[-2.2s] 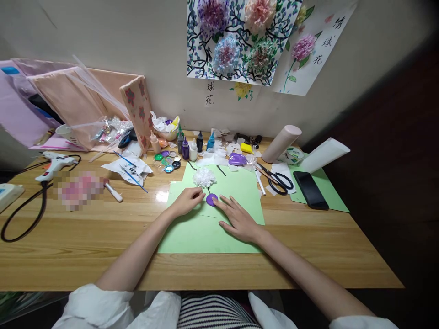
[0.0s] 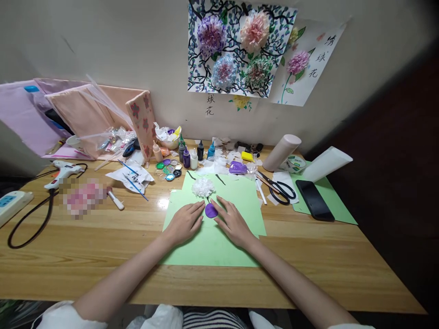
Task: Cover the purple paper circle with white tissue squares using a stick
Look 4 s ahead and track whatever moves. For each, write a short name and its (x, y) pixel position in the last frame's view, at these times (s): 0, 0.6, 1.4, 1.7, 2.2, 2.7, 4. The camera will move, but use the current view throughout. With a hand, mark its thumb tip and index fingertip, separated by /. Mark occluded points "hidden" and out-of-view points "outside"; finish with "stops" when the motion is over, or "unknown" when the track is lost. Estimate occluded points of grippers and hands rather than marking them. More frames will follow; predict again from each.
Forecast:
left hand: (202, 218)/(209, 205) (199, 216)/(208, 205) (199, 216)/(207, 206) (199, 216)/(207, 205) (199, 216)/(207, 205) (198, 217)/(206, 206) (207, 229)/(216, 214)
right hand: (214, 219)/(210, 202) (217, 222)/(208, 207) (221, 222)/(213, 207) (224, 221)/(215, 207) (219, 222)/(215, 202) (222, 228)/(214, 211) (222, 227)/(217, 206)

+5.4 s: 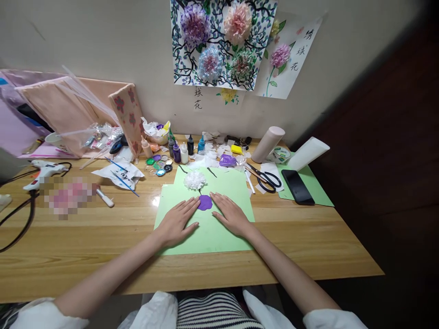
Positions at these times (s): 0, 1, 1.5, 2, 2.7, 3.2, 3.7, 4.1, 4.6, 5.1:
left hand: (199, 224)/(203, 202) (205, 210)/(206, 194) (201, 208)/(201, 191) (198, 206)/(202, 193) (200, 209)/(204, 192) (206, 220)/(215, 204) (208, 224)/(215, 203) (209, 224)/(215, 202) (210, 225)/(216, 203) (202, 210)/(208, 198)

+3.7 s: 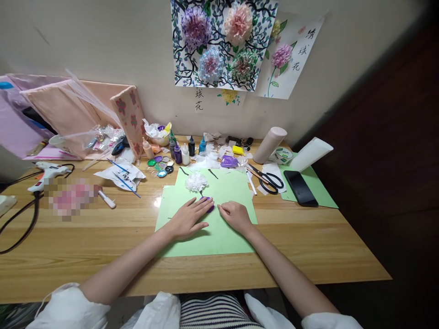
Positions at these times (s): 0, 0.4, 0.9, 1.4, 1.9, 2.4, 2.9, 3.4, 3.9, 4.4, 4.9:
left hand: (210, 226)/(216, 205) (210, 226)/(216, 204) (212, 227)/(217, 204) (204, 212)/(209, 199) (203, 210)/(208, 198) (202, 209)/(208, 199) (201, 208)/(206, 201) (201, 208)/(206, 200) (202, 210)/(208, 201) (202, 210)/(207, 200) (202, 209)/(206, 197)
right hand: (219, 205)/(225, 217) (220, 204)/(224, 213) (220, 206)/(222, 212) (214, 212)/(209, 197) (213, 212)/(208, 198) (212, 212)/(207, 198) (219, 207)/(209, 198) (217, 206)/(209, 199) stops

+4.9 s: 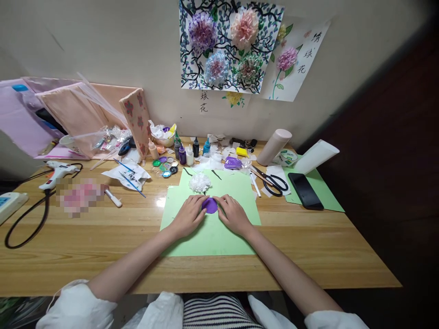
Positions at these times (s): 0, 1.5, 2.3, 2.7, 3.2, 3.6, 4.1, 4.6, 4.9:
left hand: (206, 209)/(211, 197) (208, 213)/(211, 195) (205, 219)/(209, 200) (200, 213)/(205, 197) (202, 216)/(206, 198) (203, 217)/(206, 198) (204, 218)/(207, 200) (207, 225)/(213, 206) (209, 228)/(215, 204)
right hand: (219, 208)/(213, 198) (221, 205)/(213, 198) (212, 213)/(207, 200) (211, 216)/(203, 202) (211, 215)/(205, 199) (214, 211)/(209, 198) (224, 220)/(216, 207) (223, 220)/(214, 208) (230, 205)/(222, 195)

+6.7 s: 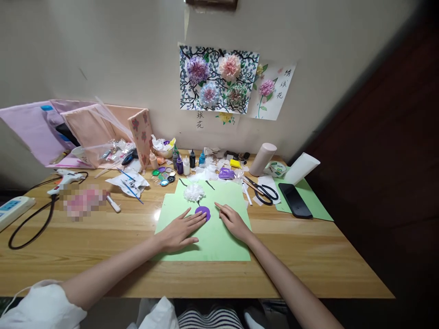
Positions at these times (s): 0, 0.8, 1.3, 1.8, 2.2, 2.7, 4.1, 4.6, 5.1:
white marker pen: (247, 194) (248, 187) (213, 207) (230, 222) (218, 200) (215, 198) (208, 209) (232, 214) (254, 202)
left hand: (200, 244)/(210, 219) (192, 202)/(198, 196) (197, 208)/(199, 207) (195, 218)/(190, 226) (185, 206)/(184, 215) (187, 208)/(187, 216) (190, 211)/(189, 216) (213, 211)/(209, 221) (235, 216)/(238, 209)
right hand: (221, 213)/(213, 203) (252, 193)/(251, 190) (209, 206)/(206, 207) (219, 219)/(213, 231) (206, 198)/(212, 199) (202, 196)/(209, 201) (196, 208)/(196, 210) (216, 212)/(219, 215) (258, 193)/(249, 189)

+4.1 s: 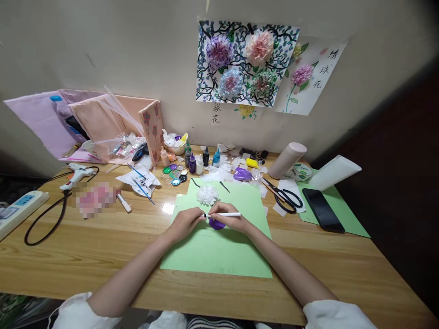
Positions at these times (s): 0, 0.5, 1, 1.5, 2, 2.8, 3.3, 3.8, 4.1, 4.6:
white marker pen: (225, 215) (253, 224) (275, 209) stops
thin wooden stick: hidden hidden (272, 184) (274, 187) (285, 188) (283, 186) (282, 185) (262, 195) (234, 201) (235, 207)
small white tissue square: hidden hidden hidden hidden hidden (243, 188) (240, 199) (231, 209) (220, 218) (217, 212)
clump of white tissue pieces: (217, 175) (217, 175) (217, 175) (227, 168) (238, 177) (260, 196) (258, 199) (251, 194) stops
left hand: (205, 217)/(203, 220) (234, 221)/(228, 231) (257, 227)/(260, 218) (228, 178)/(228, 177) unknown
right hand: (213, 215)/(212, 216) (238, 223)/(240, 225) (281, 199)/(270, 193) (284, 194)/(279, 193) (298, 192)/(293, 192) (298, 191)/(293, 190) (297, 190)/(294, 190) (276, 198)/(273, 195) (245, 199)/(243, 199) (243, 203)/(242, 203)

